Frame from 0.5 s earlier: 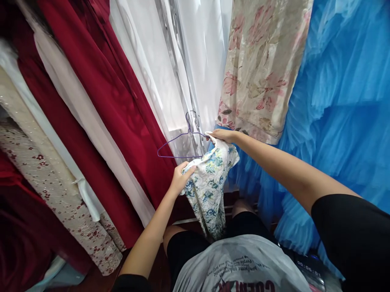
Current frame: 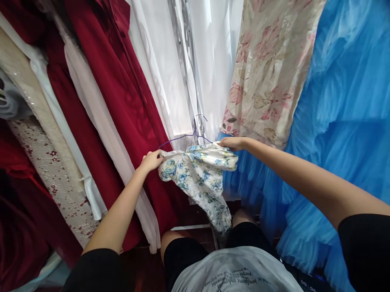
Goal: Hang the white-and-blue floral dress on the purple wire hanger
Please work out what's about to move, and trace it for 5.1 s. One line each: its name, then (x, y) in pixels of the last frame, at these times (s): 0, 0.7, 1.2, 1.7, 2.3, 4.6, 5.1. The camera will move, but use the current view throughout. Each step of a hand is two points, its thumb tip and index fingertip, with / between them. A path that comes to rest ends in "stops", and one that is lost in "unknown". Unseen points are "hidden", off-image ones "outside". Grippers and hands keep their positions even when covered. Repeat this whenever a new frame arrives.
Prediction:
white-and-blue floral dress: (202, 178) (207, 183) (205, 188) (210, 183) (207, 187) (208, 177) (206, 186)
purple wire hanger: (194, 140) (197, 142) (198, 143) (198, 142) (197, 142) (208, 133) (207, 139)
left hand: (164, 158)/(164, 155) (168, 161)/(169, 154) (165, 161)/(168, 163) (169, 161)/(174, 162) (179, 144)/(178, 151) (208, 200)/(201, 197) unknown
right hand: (212, 148)/(219, 147) (216, 146)/(225, 149) (233, 143)/(235, 148) (238, 142)/(240, 148) (240, 145)/(241, 150) (238, 148)/(235, 133) (237, 184)/(241, 184)

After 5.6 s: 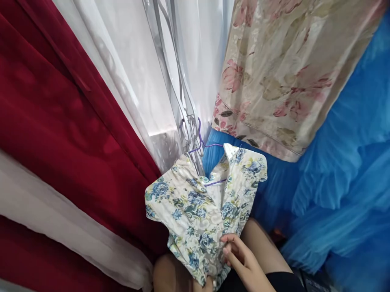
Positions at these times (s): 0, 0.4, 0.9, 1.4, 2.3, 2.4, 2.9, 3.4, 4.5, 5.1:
white-and-blue floral dress: (204, 221) (212, 221) (211, 227) (222, 222) (221, 229) (237, 250) (228, 234) (235, 223) (211, 246) (207, 225)
left hand: (218, 268)/(206, 245) outside/(234, 271) outside/(239, 290) (189, 268)/(188, 266) (238, 245)/(236, 246) (224, 223)/(222, 214) (189, 167)/(189, 173) (183, 198)/(186, 204) (174, 225)/(162, 228) (183, 175)/(180, 167)
right hand: (225, 249)/(221, 245) (241, 223)/(239, 224) (229, 214)/(232, 224) (243, 234)/(248, 245) (218, 172)/(218, 179) (223, 174)/(224, 181) (218, 188)/(225, 194) (249, 199)/(246, 206) (227, 181)/(226, 175) (230, 175)/(225, 168)

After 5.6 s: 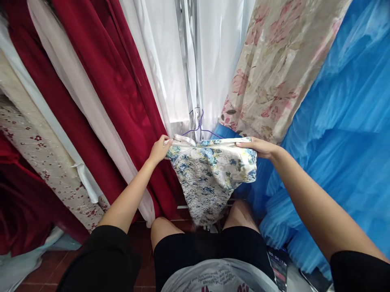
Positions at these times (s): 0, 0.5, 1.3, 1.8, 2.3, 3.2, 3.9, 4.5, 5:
white-and-blue floral dress: (207, 177) (206, 181) (196, 181) (189, 180) (196, 181) (199, 176) (201, 166) stops
smartphone: hidden hidden hidden hidden hidden hidden (315, 271) (313, 273) (308, 283)
left hand: (173, 141)/(172, 142) (166, 148)/(167, 149) unknown
right hand: (234, 145)/(233, 150) (242, 133)/(227, 145) (250, 204)/(217, 203) (222, 186)/(217, 193) (207, 186)/(210, 187) (198, 146)/(201, 152) (312, 272)/(321, 288) (304, 256)/(330, 279) (298, 272)/(307, 283)

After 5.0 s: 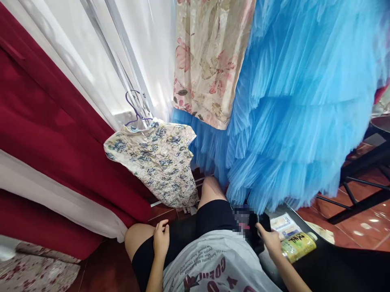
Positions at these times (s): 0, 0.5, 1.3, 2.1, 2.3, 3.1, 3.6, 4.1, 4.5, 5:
smartphone: (263, 225) (193, 215) (189, 221) (191, 224) (192, 224) (188, 231) (191, 235) (188, 231) (189, 228) (189, 232)
left hand: (167, 225)/(168, 222) (180, 212)/(184, 201) (170, 214)/(180, 201) (178, 217)/(180, 206) (181, 217)/(182, 206) (182, 215)/(182, 212) (177, 215)/(182, 211) (174, 214)/(178, 210) (178, 216)/(178, 203) (182, 220)/(181, 206)
right hand: (257, 221)/(262, 225) (194, 231)/(197, 207) (192, 247)/(191, 210) (192, 249)/(191, 212) (195, 222)/(190, 211) (191, 228)/(186, 226) (198, 209)/(201, 223) (199, 218)/(199, 234) (198, 251)/(189, 214) (202, 256)/(187, 217)

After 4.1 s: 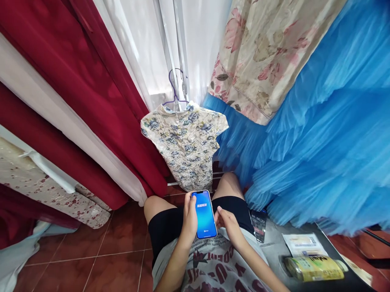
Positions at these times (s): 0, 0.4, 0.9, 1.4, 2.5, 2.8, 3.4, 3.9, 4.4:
left hand: (193, 195)/(196, 193) (197, 198)/(197, 187) (200, 202)/(200, 190) (199, 200)/(199, 193) (201, 196)/(196, 195) (196, 197)/(199, 193) (197, 204)/(198, 186) stops
right hand: (217, 206)/(213, 220) (213, 235)/(206, 200) (215, 239)/(204, 202) (214, 240)/(204, 202) (208, 248)/(200, 207) (214, 244)/(203, 204) (217, 241)/(205, 201) stops

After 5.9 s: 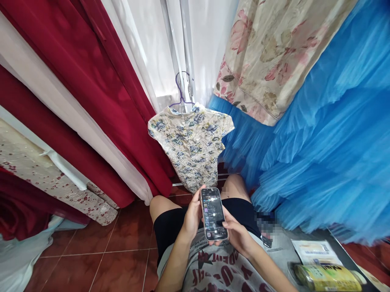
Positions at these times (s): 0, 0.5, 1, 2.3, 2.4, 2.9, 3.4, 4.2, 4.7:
left hand: (200, 200)/(204, 186) (200, 199)/(213, 193) (200, 199)/(212, 192) (200, 199)/(209, 190) (200, 199)/(209, 189) (202, 201)/(209, 190) (208, 210)/(209, 193) stops
right hand: (221, 224)/(211, 201) (221, 213)/(210, 200) (219, 217)/(210, 200) (218, 221)/(209, 202) (218, 221)/(209, 202) (217, 223)/(211, 201) stops

